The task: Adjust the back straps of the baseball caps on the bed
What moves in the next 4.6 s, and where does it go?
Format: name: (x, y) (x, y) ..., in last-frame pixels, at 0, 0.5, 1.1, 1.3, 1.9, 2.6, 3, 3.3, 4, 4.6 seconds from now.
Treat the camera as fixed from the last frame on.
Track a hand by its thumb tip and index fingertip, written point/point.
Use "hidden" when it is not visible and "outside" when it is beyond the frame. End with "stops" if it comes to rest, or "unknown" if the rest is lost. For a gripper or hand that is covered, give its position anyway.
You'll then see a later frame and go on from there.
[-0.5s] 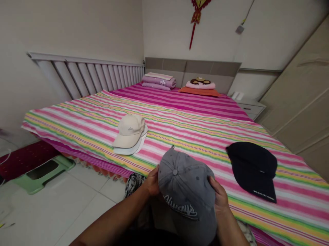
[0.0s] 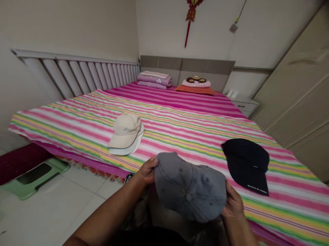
gray baseball cap with white lettering: (190, 188) (194, 204) (188, 217) (188, 220) (185, 219) (183, 218) (182, 219) (181, 218) (179, 215) (177, 211)
left hand: (159, 162)/(169, 158) (175, 169)/(179, 167) (183, 172)/(186, 171) (185, 174)/(187, 175) (188, 177)/(188, 171) (185, 174)/(186, 169) (186, 176)/(186, 173) (186, 179)/(187, 175) (184, 180)/(190, 176) (187, 185)/(191, 185)
right hand: (223, 181)/(217, 178) (226, 196)/(211, 184) (230, 200)/(222, 201) (230, 191)/(220, 192) (199, 175)/(199, 182) (193, 178)/(192, 184) (192, 182)/(190, 187) (191, 182)/(192, 184) (186, 180)/(195, 179) (190, 177)/(188, 182)

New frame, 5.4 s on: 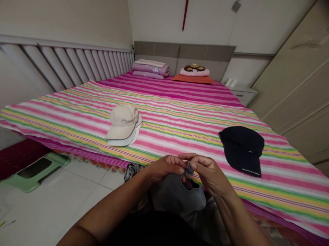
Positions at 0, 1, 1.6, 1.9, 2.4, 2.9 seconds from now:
left hand: (184, 172)/(188, 173) (181, 168)/(184, 168) (183, 162)/(183, 163) (185, 161)/(184, 162) (183, 162)/(185, 164) (175, 155)/(178, 163)
right hand: (190, 163)/(191, 170) (190, 163)/(189, 164) (189, 168)/(191, 164) (188, 166)/(186, 163) (193, 168)/(191, 159) (193, 163)/(197, 172)

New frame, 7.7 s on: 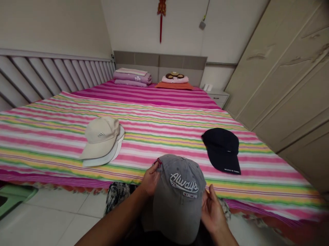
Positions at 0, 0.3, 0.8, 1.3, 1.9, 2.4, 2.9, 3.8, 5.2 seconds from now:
gray baseball cap with white lettering: (179, 195) (189, 164) (189, 146) stops
beige baseball cap: (100, 137) (100, 137) (100, 137) (100, 137) (100, 137) (100, 137) (100, 137) (100, 138) (151, 158)
left hand: (161, 162)/(175, 164) (169, 138)/(183, 141) (178, 139)/(180, 142) unknown
right hand: (206, 183)/(197, 184) (211, 153)/(209, 148) (202, 144)/(202, 145) (204, 150)/(204, 150) (196, 167)/(198, 163) (193, 174)/(193, 171) (165, 195)/(163, 196) (162, 202)/(160, 204) (170, 162)/(161, 157)

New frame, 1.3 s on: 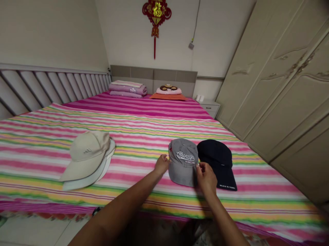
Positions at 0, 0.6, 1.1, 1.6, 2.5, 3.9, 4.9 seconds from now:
beige baseball cap: (87, 154) (87, 154) (87, 154) (87, 154) (87, 155) (141, 177) (148, 223)
right hand: (197, 165)/(198, 165) (190, 185)/(192, 179) (186, 195)/(187, 190) (156, 222)/(154, 224) (153, 231)/(151, 233) (160, 184)/(151, 177) (173, 217)/(167, 202)

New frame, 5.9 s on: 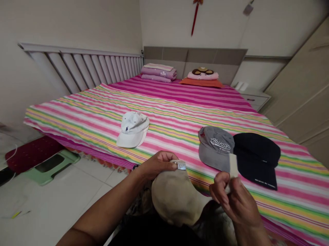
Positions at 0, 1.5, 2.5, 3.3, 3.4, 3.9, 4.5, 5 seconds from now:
left hand: (177, 166)/(178, 166) (181, 166)/(181, 163) (185, 174)/(189, 165) (185, 170)/(188, 161) (185, 170)/(189, 161) (184, 171)/(185, 160) (182, 169)/(181, 155) (180, 170)/(181, 157)
right hand: (234, 175)/(218, 180) (187, 170)/(192, 178) (191, 171)/(195, 177) (191, 167)/(193, 173) (190, 168)/(192, 174) (190, 170)/(196, 168) (189, 167)/(191, 175) (187, 168)/(188, 173)

